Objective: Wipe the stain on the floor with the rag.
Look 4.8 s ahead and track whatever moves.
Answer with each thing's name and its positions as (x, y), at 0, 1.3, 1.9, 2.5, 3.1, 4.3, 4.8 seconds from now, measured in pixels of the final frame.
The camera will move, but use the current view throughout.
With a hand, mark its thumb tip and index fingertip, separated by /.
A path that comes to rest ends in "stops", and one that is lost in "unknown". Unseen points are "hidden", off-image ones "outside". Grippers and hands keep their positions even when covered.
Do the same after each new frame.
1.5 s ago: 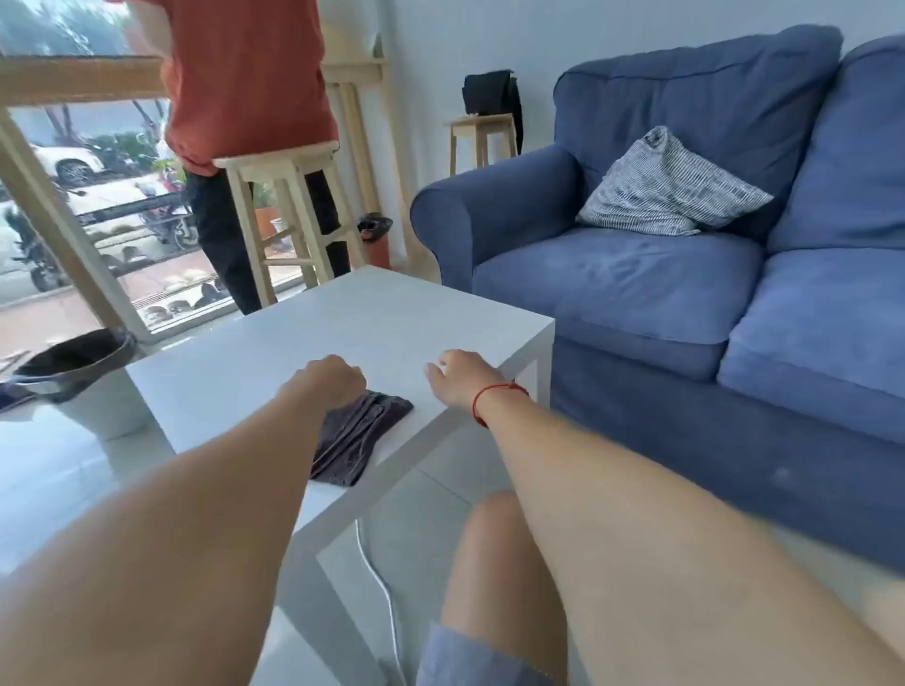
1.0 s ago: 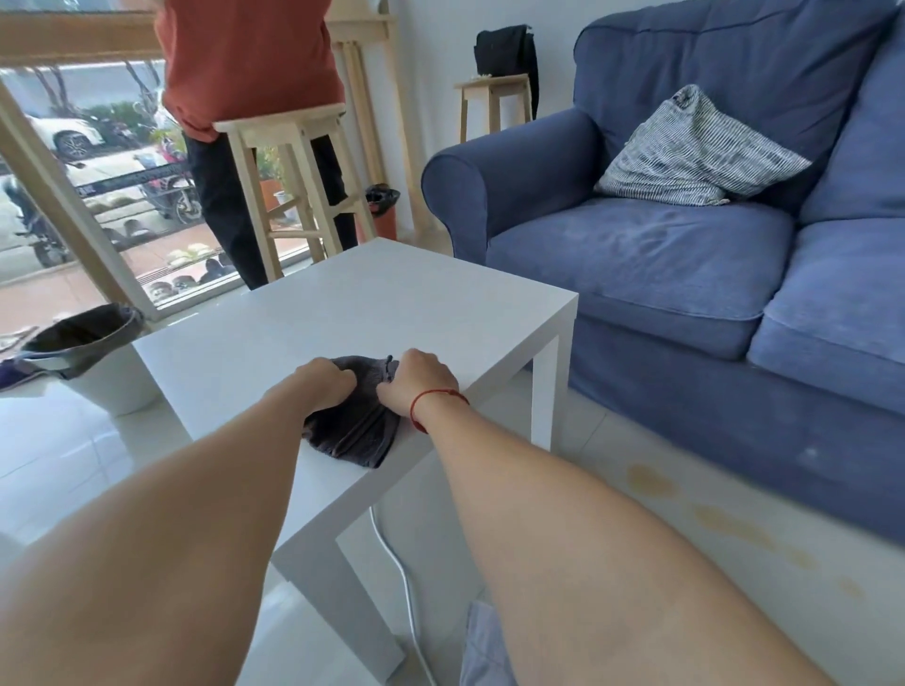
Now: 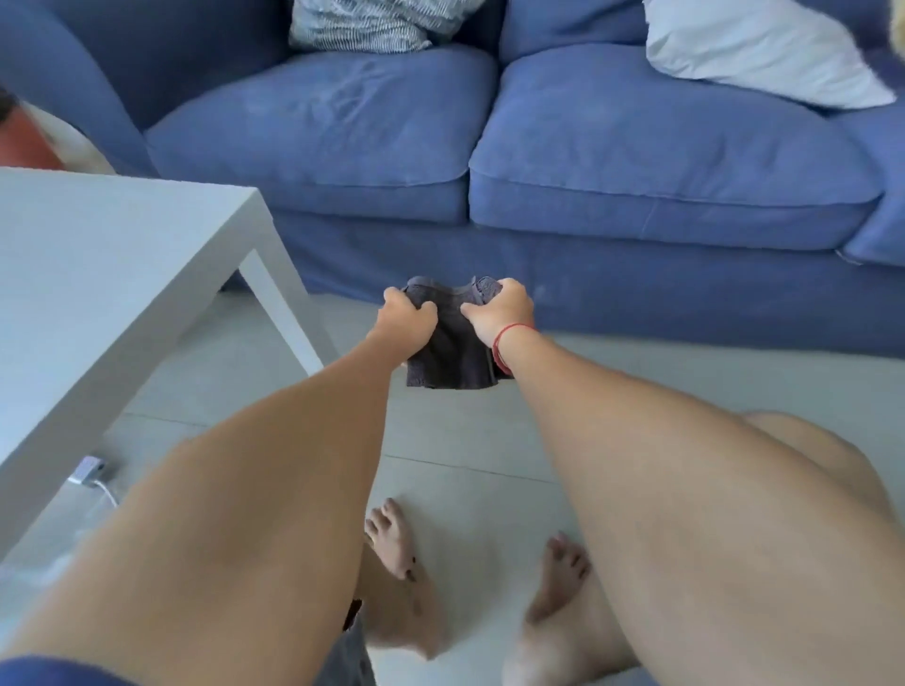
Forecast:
dark gray rag: (451, 335) (479, 417) (471, 411) (455, 382) (480, 379) (426, 385) (468, 386)
left hand: (427, 304)/(405, 306) (415, 387)/(396, 369) (396, 378)/(388, 362) (392, 383)/(384, 364) (394, 382)/(384, 363) (380, 391)/(366, 372) (379, 389)/(366, 370)
right hand: (462, 303)/(484, 296) (451, 406)/(454, 387) (451, 406)/(448, 390) (426, 371)/(429, 358) (450, 366)/(456, 351) (400, 388)/(397, 371) (439, 374)/(443, 359)

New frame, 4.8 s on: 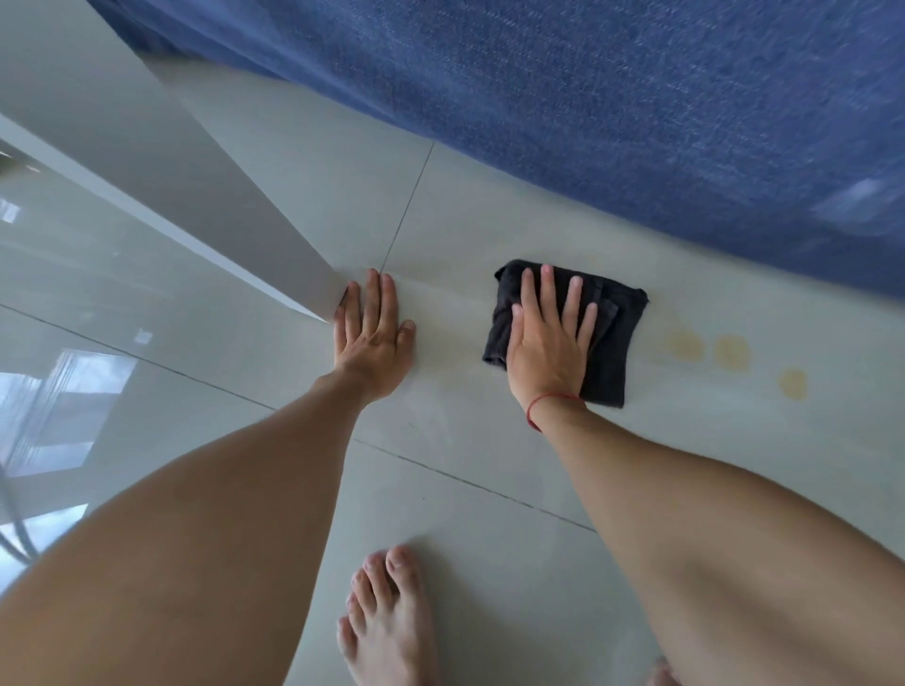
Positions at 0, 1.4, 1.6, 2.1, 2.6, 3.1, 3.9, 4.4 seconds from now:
dark gray rag: (564, 332) (646, 352) (684, 397) (742, 360) (820, 412) (653, 353) (601, 334) (698, 357)
left hand: (403, 319)/(381, 273) (549, 317)/(531, 267) (564, 310)/(536, 263) (604, 330)/(577, 275) (604, 329)/(577, 274) (556, 308)/(547, 265) (503, 312)/(491, 268) (440, 308)/(426, 264)
right hand: (518, 309)/(531, 274) (588, 334)/(615, 295) (640, 386)/(658, 349) (697, 321)/(726, 294) (780, 386)/(803, 359) (606, 343)/(610, 309) (548, 317)/(561, 282) (654, 333)/(670, 300)

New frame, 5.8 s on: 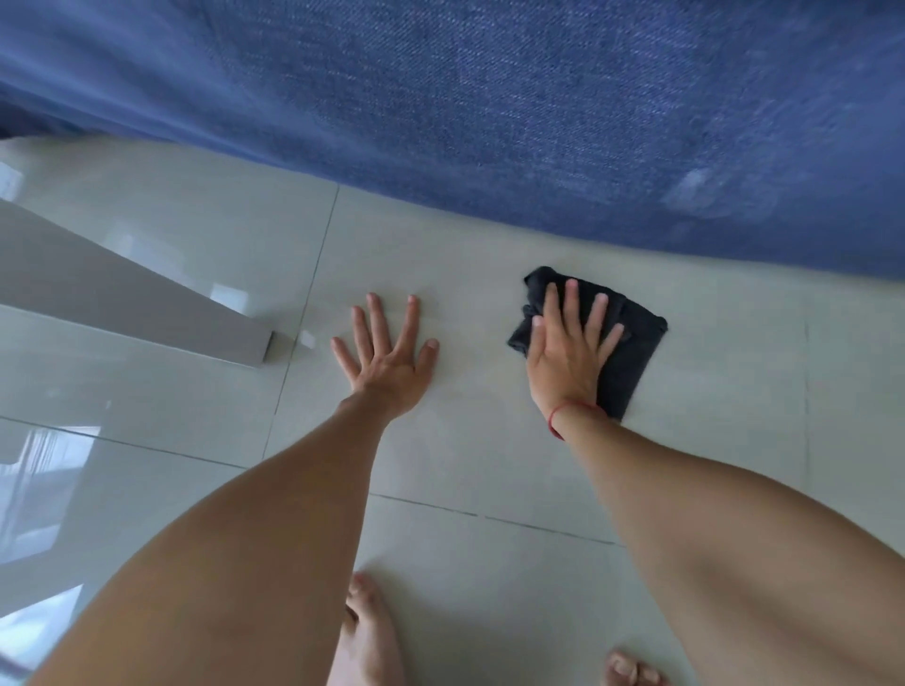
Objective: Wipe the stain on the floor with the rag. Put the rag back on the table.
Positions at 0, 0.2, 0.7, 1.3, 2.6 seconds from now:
dark gray rag: (588, 341) (506, 338) (503, 335) (499, 405) hidden
left hand: (432, 340)/(412, 296) (433, 341)/(414, 298) (474, 311)/(429, 308) (478, 390)/(426, 378) unknown
right hand: (539, 319)/(553, 287) (460, 338)/(458, 302) (510, 319)/(562, 335) (507, 406)/(539, 397) unknown

